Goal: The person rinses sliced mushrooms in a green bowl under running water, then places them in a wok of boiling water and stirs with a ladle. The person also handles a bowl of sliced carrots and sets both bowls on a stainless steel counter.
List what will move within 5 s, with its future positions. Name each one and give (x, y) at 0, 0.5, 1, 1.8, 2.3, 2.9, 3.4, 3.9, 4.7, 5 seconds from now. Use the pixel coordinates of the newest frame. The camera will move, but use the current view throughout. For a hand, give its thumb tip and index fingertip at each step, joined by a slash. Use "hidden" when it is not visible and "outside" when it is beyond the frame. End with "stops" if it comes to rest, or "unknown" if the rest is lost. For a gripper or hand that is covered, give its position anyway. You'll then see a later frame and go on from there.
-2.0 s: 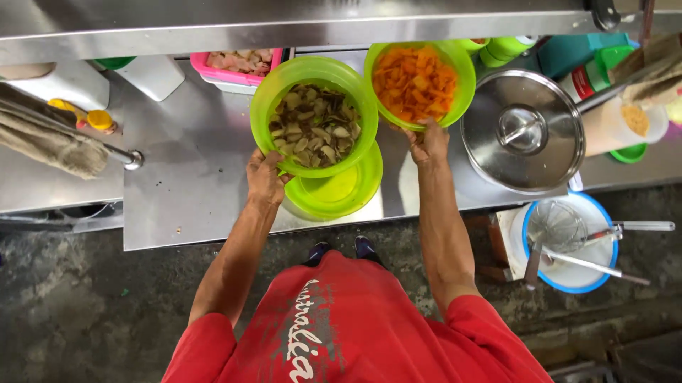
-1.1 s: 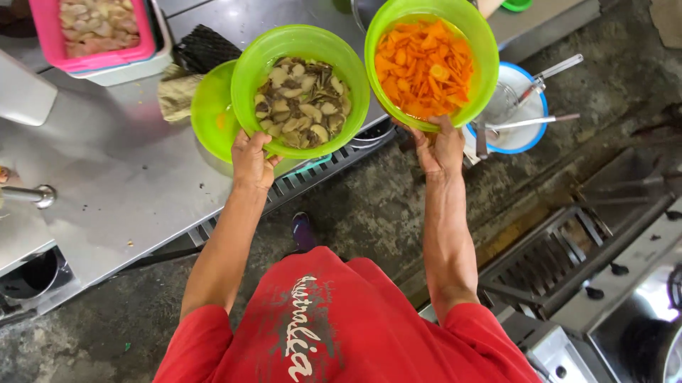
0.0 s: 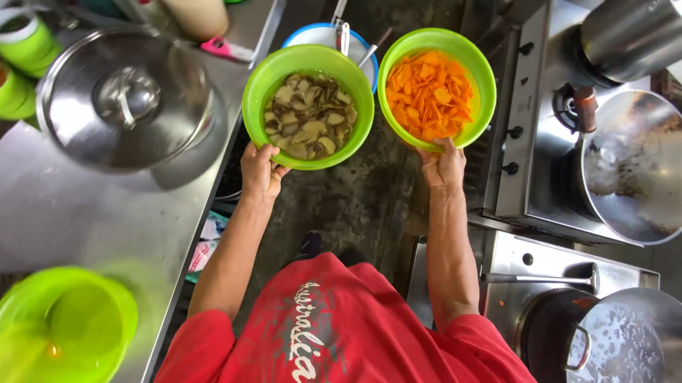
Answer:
green bowl of sliced mushrooms: (308, 107) (359, 3) outside outside outside outside outside outside outside outside
green bowl of sliced carrots: (437, 89) outside outside outside outside outside outside outside outside outside
left hand: (275, 148)/(273, 132) (330, 46)/(325, 36) outside outside outside outside outside outside outside outside
right hand: (439, 136)/(447, 119) (490, 46)/(494, 35) outside outside outside outside outside outside outside outside

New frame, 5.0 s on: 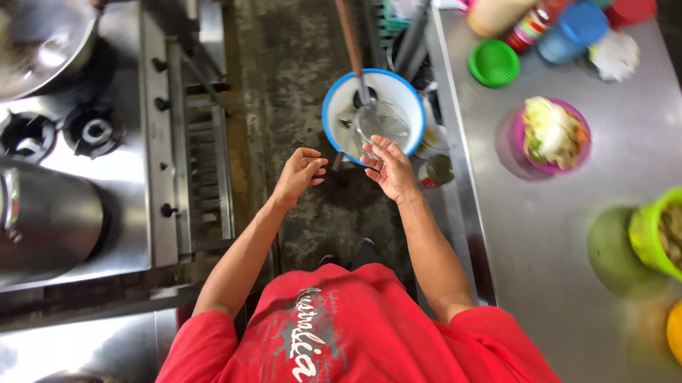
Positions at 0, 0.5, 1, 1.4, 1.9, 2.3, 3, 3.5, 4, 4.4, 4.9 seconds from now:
left hand: (318, 161)/(318, 156) (248, 105)/(248, 104) (244, 38)/(246, 42) outside outside outside outside outside outside outside outside
right hand: (378, 148)/(376, 139) (312, 83)/(309, 79) (296, 18)/(294, 18) outside outside outside outside outside outside outside outside

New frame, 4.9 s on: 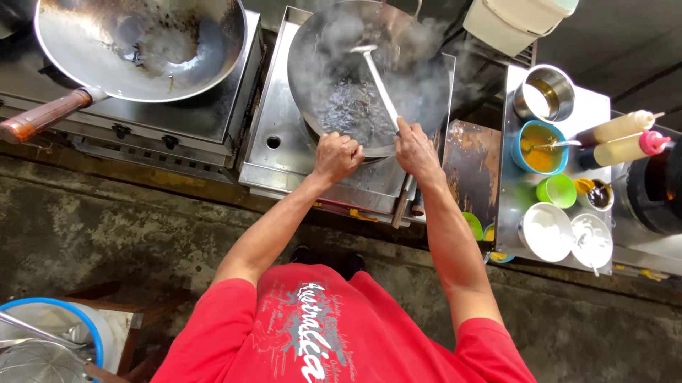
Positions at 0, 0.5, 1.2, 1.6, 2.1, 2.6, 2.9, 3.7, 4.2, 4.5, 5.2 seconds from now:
long-handled metal wok spatula: (382, 89) (400, 133) (406, 135) (388, 99) (389, 112) (415, 148) (437, 167) (388, 94) (391, 113) (404, 138) (413, 147)
right hand: (398, 138)/(400, 118) (444, 174)/(436, 155) (446, 181)/(441, 161) (418, 145)/(416, 124) (418, 152)/(417, 134) (462, 188)/(453, 171) (496, 209)/(487, 191) (417, 143)/(414, 123) (426, 153)/(420, 139) (443, 180)/(436, 159) (453, 189)/(447, 171)

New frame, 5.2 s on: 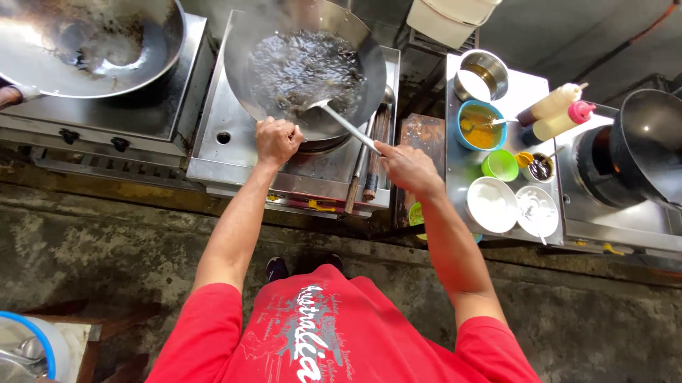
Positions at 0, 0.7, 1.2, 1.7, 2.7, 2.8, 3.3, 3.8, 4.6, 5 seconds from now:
long-handled metal wok spatula: (350, 128) (314, 84) (332, 121) (353, 131) (326, 95) (333, 106) (361, 124) (344, 114) (326, 98) (339, 121)
right hand: (380, 159)/(376, 143) (342, 124)/(339, 105) (371, 151)/(362, 133) (387, 162)/(385, 150) (354, 131)/(351, 111) (362, 138)/(358, 118) (402, 159)/(398, 142) (372, 151)/(370, 132) (352, 129)/(349, 111) (372, 151)/(365, 135)

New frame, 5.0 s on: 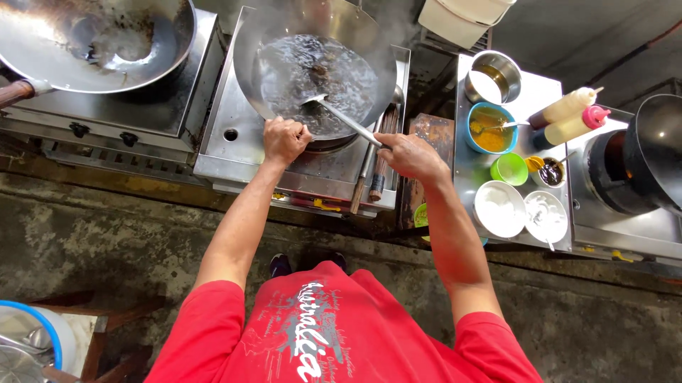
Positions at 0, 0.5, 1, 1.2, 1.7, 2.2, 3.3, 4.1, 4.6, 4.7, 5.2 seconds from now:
long-handled metal wok spatula: (348, 121) (377, 139) (353, 103) (337, 82) (334, 104) (361, 133) (325, 86) (365, 138) (344, 106) (339, 95) (332, 84)
right hand: (382, 153)/(375, 136) (416, 171)/(413, 155) (376, 139)/(375, 121) (360, 126)/(359, 106) (360, 135)/(359, 118) (399, 164)/(396, 150) (347, 123)/(347, 112) (403, 160)/(401, 153) (368, 143)/(370, 131) (361, 133)/(364, 122) (355, 121)/(357, 109)

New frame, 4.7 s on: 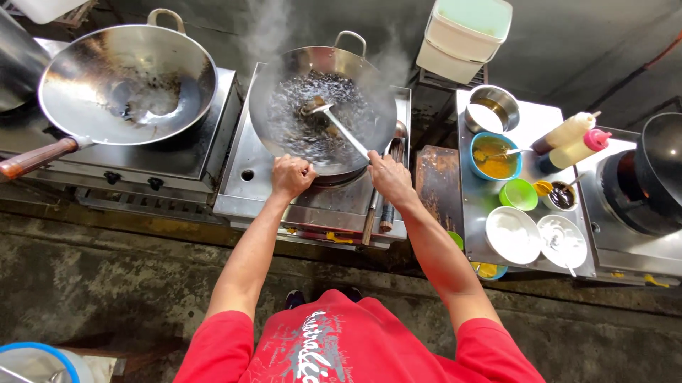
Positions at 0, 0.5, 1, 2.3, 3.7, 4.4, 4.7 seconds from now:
long-handled metal wok spatula: (346, 133) (339, 124) (351, 155) (328, 122) (321, 145) (316, 112) (320, 127)
left hand: (312, 166)/(304, 174) (312, 167)/(305, 173) (312, 166)/(305, 174) (307, 182)/(311, 166) (309, 176)/(307, 172) (297, 174)/(302, 166) (302, 173)/(297, 170)
right hand: (368, 166)/(371, 156) (362, 156)/(363, 145) (380, 180)/(380, 168) (351, 159)/(350, 141) (348, 203)/(344, 179) (316, 124)/(321, 132) (332, 130)/(337, 141)

